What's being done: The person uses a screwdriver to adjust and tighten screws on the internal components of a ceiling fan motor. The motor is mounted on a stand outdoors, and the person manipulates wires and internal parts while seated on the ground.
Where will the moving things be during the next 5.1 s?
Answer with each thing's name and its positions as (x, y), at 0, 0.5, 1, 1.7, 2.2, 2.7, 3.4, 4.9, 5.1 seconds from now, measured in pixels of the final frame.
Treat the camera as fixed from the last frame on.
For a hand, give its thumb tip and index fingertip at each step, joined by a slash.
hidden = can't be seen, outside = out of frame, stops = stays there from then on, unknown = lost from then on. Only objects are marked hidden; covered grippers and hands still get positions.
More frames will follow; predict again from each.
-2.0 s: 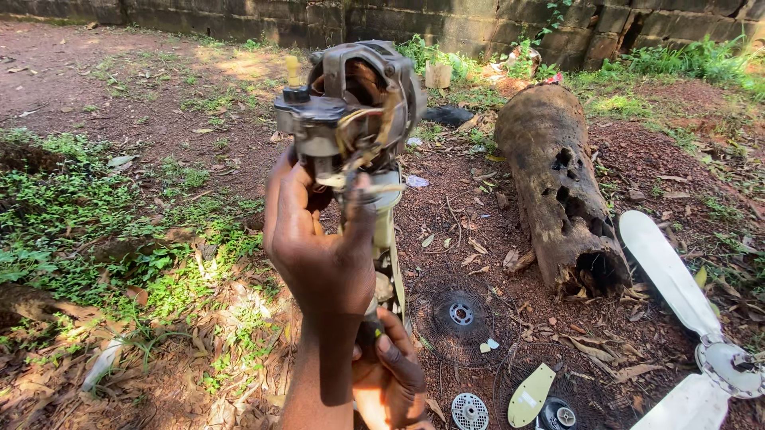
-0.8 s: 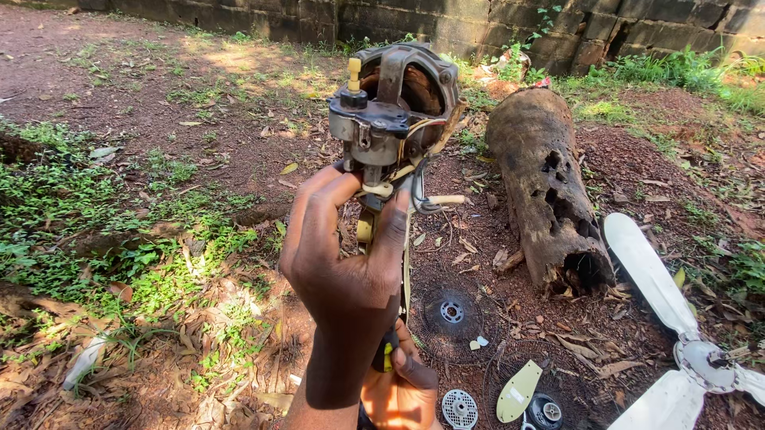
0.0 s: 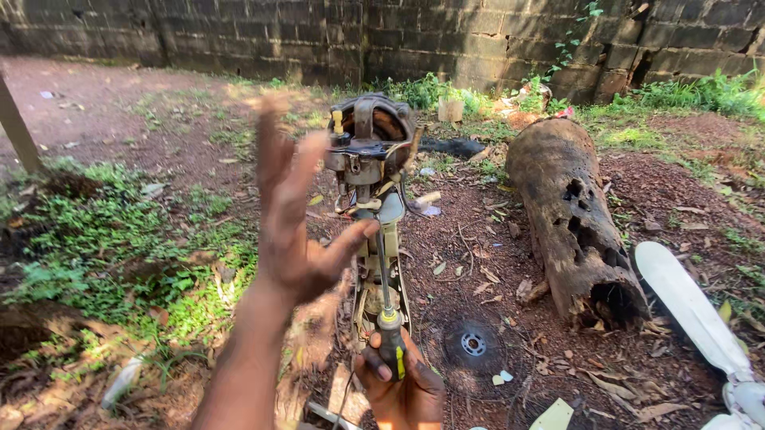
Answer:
black and yellow screwdriver: (388, 318) (397, 294) (390, 291) (390, 293) (390, 291) (391, 288) (393, 296) (395, 331) (394, 333)
exposed fan motor with stand: (372, 143) (402, 144) (393, 143) (391, 146) (390, 146) (394, 146) (391, 144) (401, 145) (399, 147)
left hand: (378, 210)/(335, 139) (386, 205)/(403, 138) (386, 198)/(388, 137) (376, 203)/(383, 139) (383, 201)/(375, 139) (376, 203)/(379, 138) (370, 202)/(381, 132) (381, 213)/(416, 138) (381, 218)/(412, 139)
right hand: (412, 355)/(385, 324) (416, 340)/(398, 310) (408, 336)/(399, 311) (409, 336)/(403, 314) (407, 333)/(404, 306) (412, 328)/(401, 303) (399, 334)/(397, 310) (395, 352)/(372, 318) (392, 353)/(375, 314)

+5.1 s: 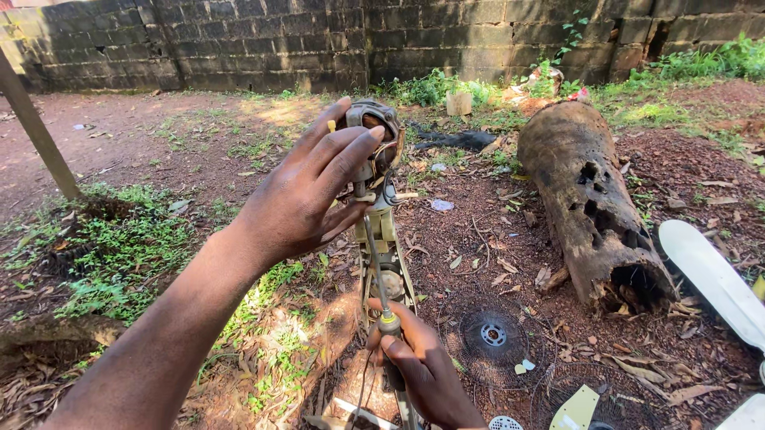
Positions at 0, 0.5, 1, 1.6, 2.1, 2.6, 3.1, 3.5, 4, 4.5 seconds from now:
black and yellow screwdriver: (388, 320) (436, 305) (419, 238) (398, 211) (404, 208) (383, 208) (404, 211) (410, 184) (394, 207) (391, 207)
left hand: (364, 209)/(375, 131) (373, 209)/(374, 123) (363, 196)/(383, 137) (365, 188)/(377, 138) (359, 184)/(372, 136) (359, 181)/(369, 132) (350, 201)/(356, 142) (348, 195)/(348, 142) (348, 189)/(352, 139) (347, 189)/(354, 142)
right hand: (385, 338)/(372, 304) (401, 296)/(396, 291) (379, 233)/(378, 212) (371, 201)/(381, 198) (369, 199)/(376, 199) (366, 191)/(380, 198) (373, 206)/(386, 203) (382, 198)/(395, 207) (369, 194)/(371, 189) (370, 201)/(367, 186)

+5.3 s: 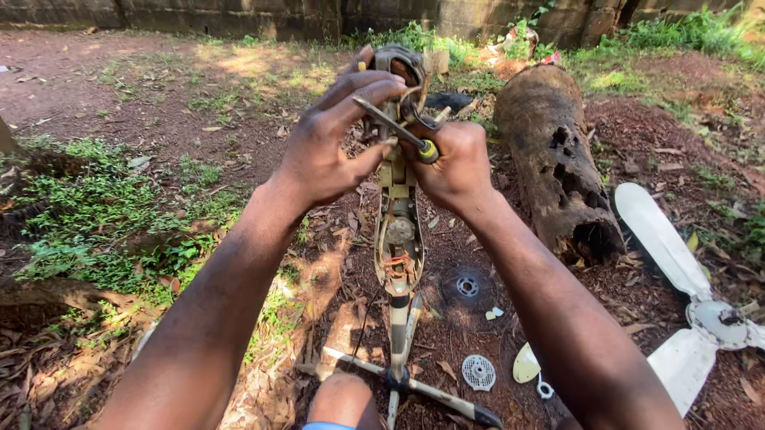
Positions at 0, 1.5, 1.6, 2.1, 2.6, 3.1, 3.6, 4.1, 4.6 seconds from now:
black and yellow screwdriver: (426, 149) (436, 148) (436, 149) (435, 153) (440, 152) (435, 144) (411, 252) (414, 238) (414, 241)
right hand: (398, 143)/(404, 142) (405, 145)/(402, 137) (406, 145)/(403, 136) (400, 146)/(402, 138) (400, 146)/(404, 137) (405, 140)/(414, 132) (403, 266)/(407, 239) (410, 253)/(413, 228) (408, 255)/(413, 230)

